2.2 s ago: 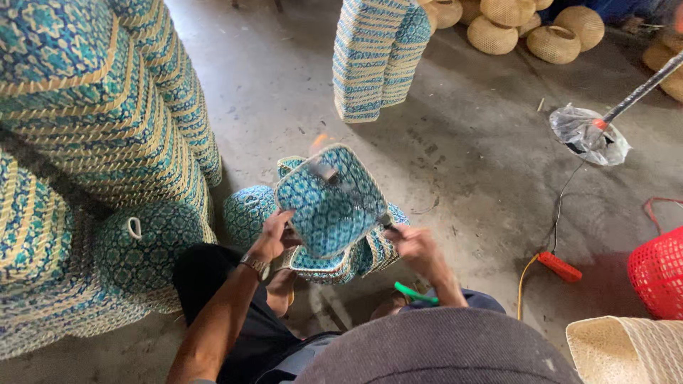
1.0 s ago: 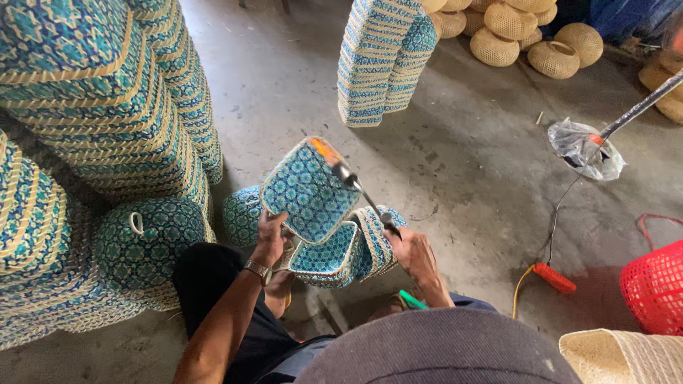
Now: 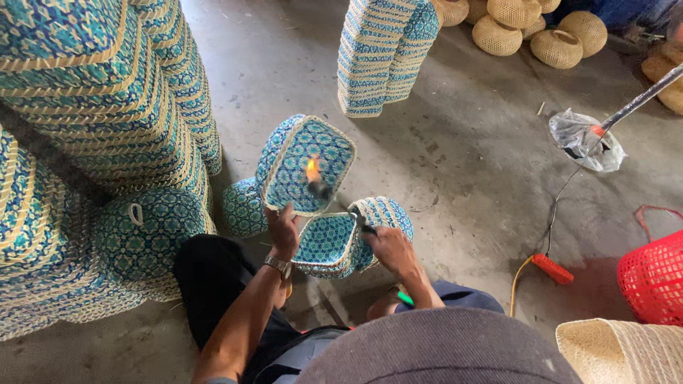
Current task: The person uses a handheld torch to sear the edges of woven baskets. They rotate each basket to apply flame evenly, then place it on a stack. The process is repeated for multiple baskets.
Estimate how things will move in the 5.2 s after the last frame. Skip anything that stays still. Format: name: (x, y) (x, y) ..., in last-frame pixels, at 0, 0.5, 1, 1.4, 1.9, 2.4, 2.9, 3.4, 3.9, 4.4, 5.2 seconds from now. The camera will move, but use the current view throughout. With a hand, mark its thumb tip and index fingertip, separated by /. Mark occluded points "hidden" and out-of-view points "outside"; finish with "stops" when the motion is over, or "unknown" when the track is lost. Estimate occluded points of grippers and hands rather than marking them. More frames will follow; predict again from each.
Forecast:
handheld gas torch: (341, 208) (342, 200) (365, 201) (376, 188) (387, 203) (385, 198) (379, 198) (391, 204) (379, 196) (391, 185) (408, 172)
blue patterned woven basket: (306, 166) (300, 164) (285, 156) (296, 164) (301, 161) (307, 176) (324, 176) (297, 174) (287, 159) (282, 168) (226, 153)
left hand: (293, 206)/(282, 194) (297, 210)/(284, 198) (276, 199)/(261, 189) (279, 200)/(270, 190) (273, 174)/(271, 169) (274, 166)/(274, 175) (290, 172)/(287, 180) (282, 137)/(283, 123) (289, 151)/(272, 123) (239, 162)/(244, 151) (184, 201)/(190, 187)
right hand: (365, 232)/(374, 237) (368, 227)/(373, 230) (384, 239)/(390, 241) (394, 222)/(399, 221) (405, 233)/(410, 235) (403, 227)/(409, 231) (403, 238)/(401, 243) (426, 249)/(426, 266) (409, 235)/(409, 251) (422, 216)/(424, 236) (432, 222)/(428, 228)

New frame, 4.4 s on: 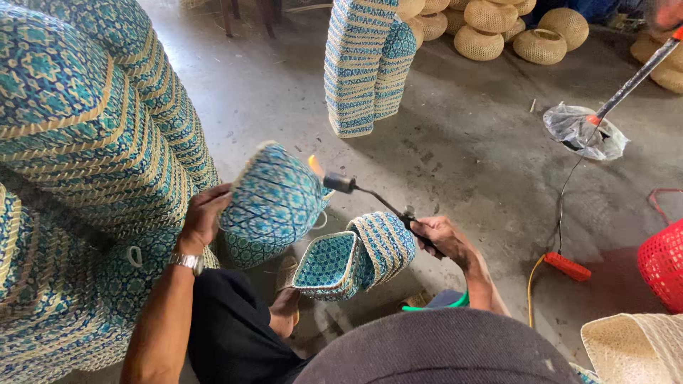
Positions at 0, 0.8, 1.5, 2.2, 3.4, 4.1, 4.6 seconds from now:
handheld gas torch: (378, 198) (394, 183) (383, 192) (388, 191) (388, 174) (395, 181) (367, 186)
blue patterned woven basket: (273, 196) (214, 191) (140, 271) (137, 267) (134, 275) stops
nested blue woven baskets: (330, 266) (330, 266) (330, 266) (330, 266) (330, 266) (304, 262) (325, 240)
left hand: (230, 196)/(234, 186) (181, 241)/(186, 227) (170, 297)/(156, 305) (149, 254)/(97, 229) (311, 245)/(297, 230) (305, 290)/(309, 289) (305, 281)/(315, 286)
right hand: (412, 224)/(417, 244) (425, 229)/(422, 236) (420, 231)/(420, 236) (424, 231)/(424, 237) (404, 211)/(405, 223) (407, 215)/(409, 230) (371, 228)/(380, 228)

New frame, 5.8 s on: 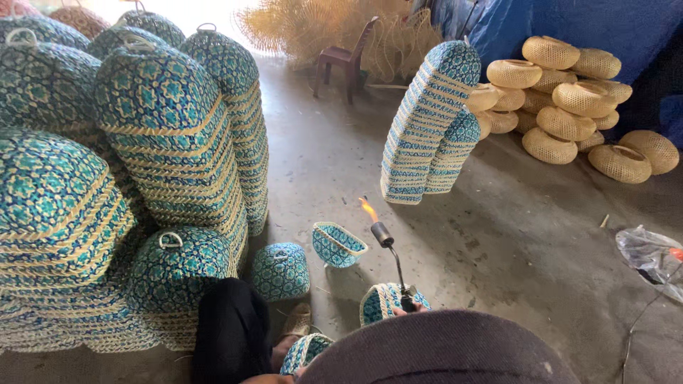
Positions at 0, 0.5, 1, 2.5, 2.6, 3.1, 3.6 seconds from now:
handheld gas torch: (397, 261) (405, 264) (419, 262) (469, 236) (467, 233) (410, 228) (378, 233)
nested blue woven baskets: (306, 353) (292, 359) (329, 309) (356, 213) (356, 214) (358, 262) (351, 273)
left hand: (314, 327)/(325, 334) (304, 326)/(311, 321) (320, 290)/(322, 292) (314, 199)/(327, 195) (315, 201)/(329, 197) (345, 254)/(350, 260) (351, 277)/(358, 287)
right hand: (388, 313)/(399, 311) (396, 307)/(405, 308) (415, 306)/(422, 311) (434, 290)/(436, 296) (432, 286)/(435, 292) (386, 273)/(401, 278) (359, 279)/(388, 279)

